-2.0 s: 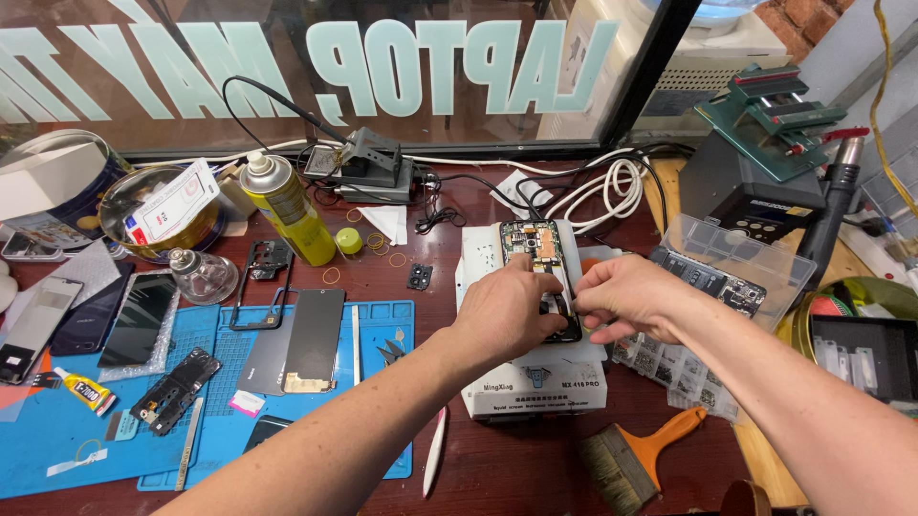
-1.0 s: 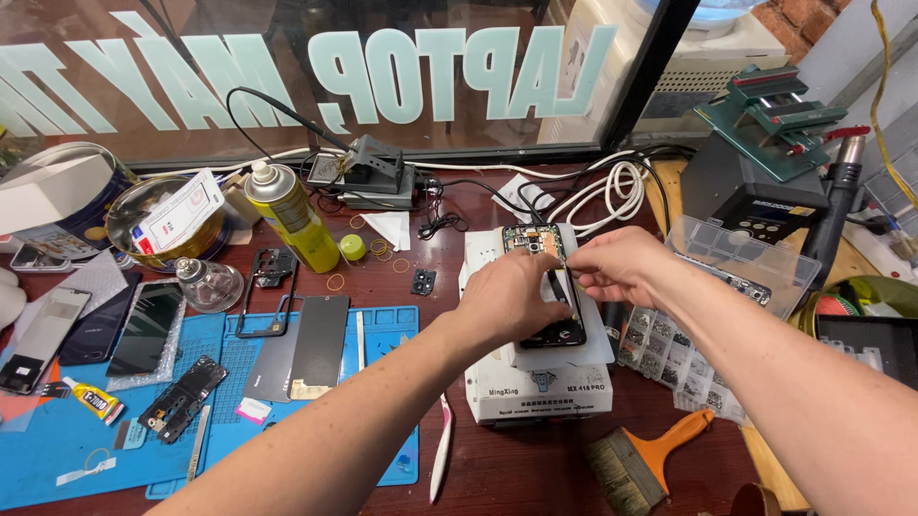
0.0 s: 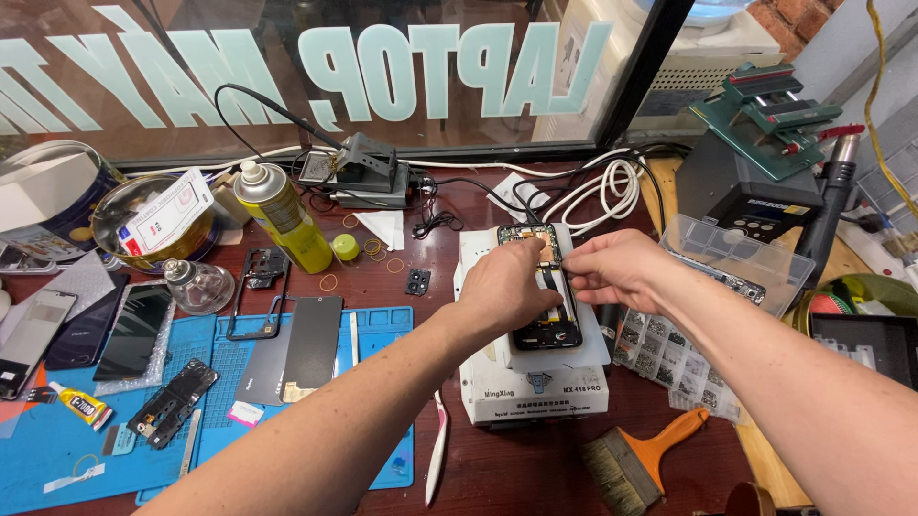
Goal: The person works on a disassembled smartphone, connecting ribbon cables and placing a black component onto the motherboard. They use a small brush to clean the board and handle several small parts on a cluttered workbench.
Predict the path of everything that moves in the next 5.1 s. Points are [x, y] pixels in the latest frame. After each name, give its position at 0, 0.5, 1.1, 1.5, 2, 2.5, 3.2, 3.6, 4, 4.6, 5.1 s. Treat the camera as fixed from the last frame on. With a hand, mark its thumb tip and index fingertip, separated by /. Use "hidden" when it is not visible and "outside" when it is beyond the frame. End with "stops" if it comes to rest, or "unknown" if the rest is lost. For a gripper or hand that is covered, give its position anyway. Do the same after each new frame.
thin translucent plastic sheet: [584, 305] [583, 306] [580, 292] [578, 291] [582, 299] [579, 298] [575, 285] [576, 283] [582, 299] stops
left hand: [557, 303]/[541, 248] [555, 307]/[563, 266] stops
right hand: [568, 262]/[568, 265] [568, 262]/[570, 264] [574, 283]/[575, 280] [570, 281]/[573, 280] [569, 282]/[573, 278] [574, 304]/[575, 299] [580, 320]/[576, 307] [579, 292]/[578, 296] [575, 279]/[575, 279] stops

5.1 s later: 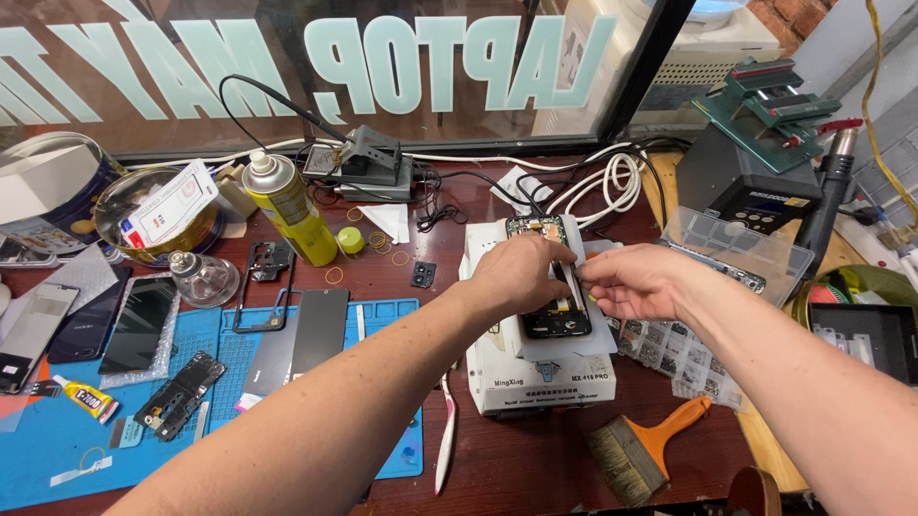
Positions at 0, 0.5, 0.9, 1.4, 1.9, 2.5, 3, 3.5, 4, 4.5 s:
disassembled smartphone with exposed motherboard: [549, 278] [550, 279] [550, 277] [548, 276] [547, 279] [552, 277] [547, 276] [523, 248] [514, 245] [514, 244]
thin translucent plastic sheet: [587, 291] [585, 284] [584, 279] [580, 274] [580, 276] [583, 274] [579, 267] [567, 317] [570, 309] [570, 309]
left hand: [565, 296]/[571, 260] [563, 299]/[569, 261] [560, 295]/[572, 265] [559, 294]/[569, 265] [556, 293]/[569, 266] [544, 261]/[531, 241] [528, 278]/[524, 279] [523, 236]/[507, 232] [517, 233]/[511, 224] [519, 235]/[499, 219]
right hand: [581, 271]/[580, 272] [582, 278]/[582, 277] [581, 288]/[578, 283] [581, 300]/[581, 300] [588, 307]/[583, 302] [583, 299]/[582, 300] [556, 288]/[569, 292] [542, 255]/[541, 243] [549, 249]/[531, 248] [552, 250]/[534, 249]

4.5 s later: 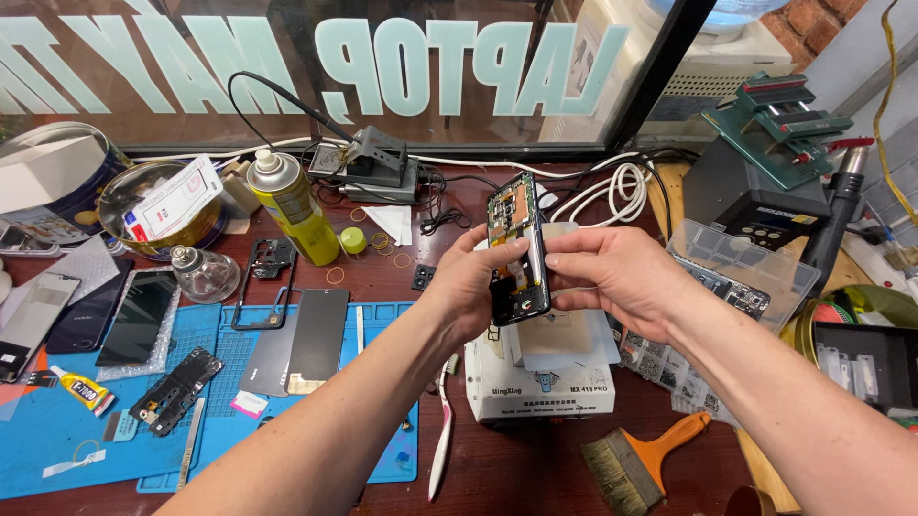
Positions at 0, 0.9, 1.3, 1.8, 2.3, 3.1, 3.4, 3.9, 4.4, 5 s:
disassembled smartphone with exposed motherboard: [516, 249] [531, 261] [540, 264] [544, 277] stops
thin translucent plastic sheet: [571, 318] [578, 297] [583, 290] [582, 276] [581, 274] [579, 282] [578, 286] [579, 290] [580, 291] [586, 298]
left hand: [522, 240]/[503, 223] [535, 260]/[516, 233] [528, 263]/[518, 237] [533, 278]/[515, 262] [531, 280]/[504, 256] [533, 287]/[502, 261] [533, 288]/[504, 253] [533, 288]/[507, 246] [531, 288]/[505, 246] [535, 237]/[532, 230]
right hand: [554, 257]/[536, 255] [574, 292]/[558, 270] [582, 292]/[569, 273] [581, 311]/[573, 286] [579, 303]/[572, 288] [573, 300]/[576, 295] [572, 288]/[574, 281] [565, 269]/[571, 265] [566, 260]/[571, 262] [572, 263]/[576, 263]

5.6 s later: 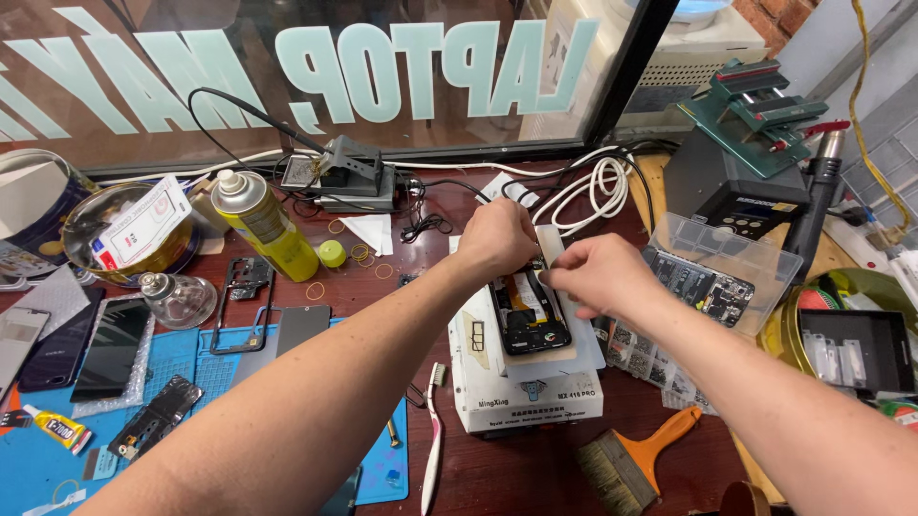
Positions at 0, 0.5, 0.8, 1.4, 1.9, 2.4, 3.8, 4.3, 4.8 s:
left hand: [529, 252]/[527, 242] [534, 256]/[526, 243] [533, 258]/[526, 243] [533, 259]/[527, 244] [529, 256]/[528, 244] [532, 263]/[524, 247] [544, 279]/[525, 241] stops
right hand: [550, 280]/[557, 278] [551, 278]/[550, 277] [548, 270]/[547, 275] [544, 266]/[552, 265] [544, 267]/[550, 266] [546, 277]/[552, 276] [564, 302]/[566, 303] [552, 285]/[555, 282] [549, 285]/[551, 283]

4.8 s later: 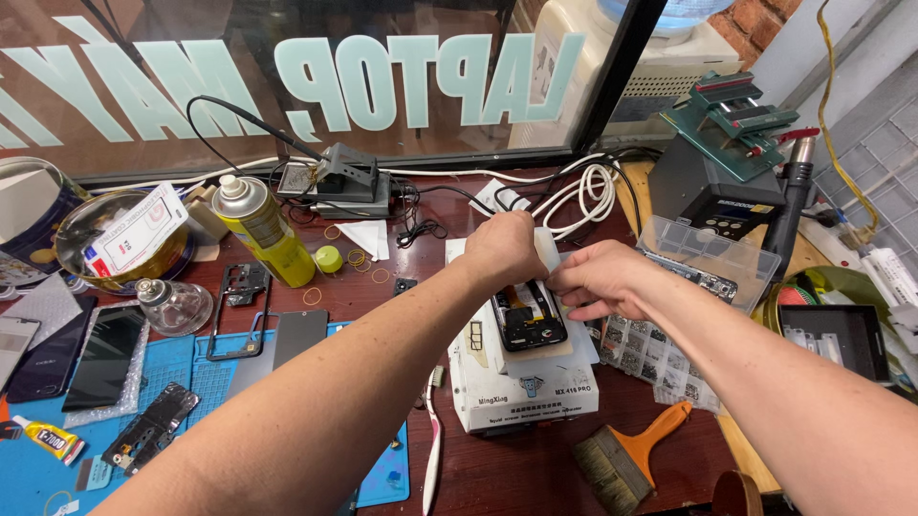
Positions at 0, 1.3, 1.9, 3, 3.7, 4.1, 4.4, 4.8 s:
left hand: [539, 277]/[525, 245] [539, 282]/[526, 249] [541, 280]/[525, 247] [545, 267]/[555, 244] [471, 306]/[471, 317] [414, 339]/[402, 352] [390, 344]/[390, 349] [379, 330]/[377, 335]
right hand: [549, 285]/[551, 284] [549, 293]/[551, 292] [562, 315]/[559, 317] [598, 210]/[579, 218] [582, 225]/[574, 225] [553, 281]/[540, 258] [549, 280]/[538, 259] [543, 276]/[541, 256]

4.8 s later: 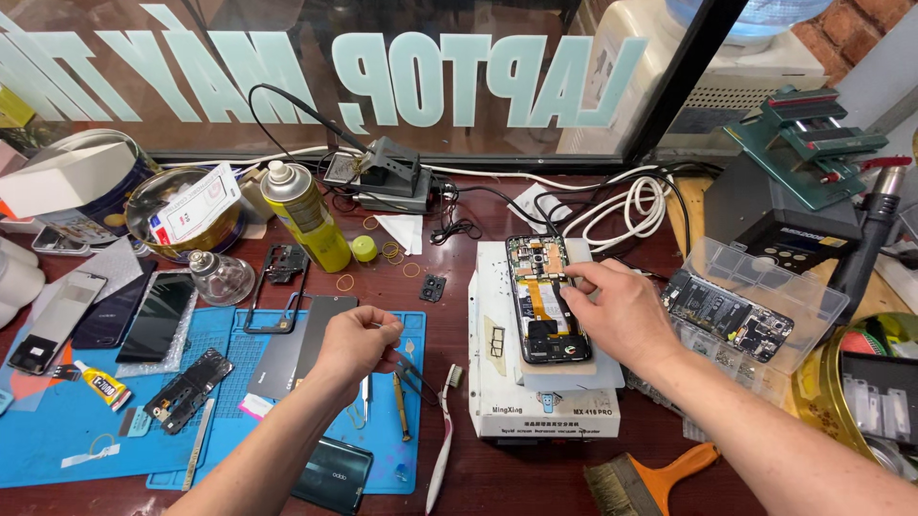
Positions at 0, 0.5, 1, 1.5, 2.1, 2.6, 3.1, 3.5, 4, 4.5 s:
left hand: [399, 327]/[397, 331] [438, 320]/[428, 304] [428, 313]/[424, 306] [471, 281]/[464, 272] [498, 298]/[475, 275] [525, 319]/[490, 288] stops

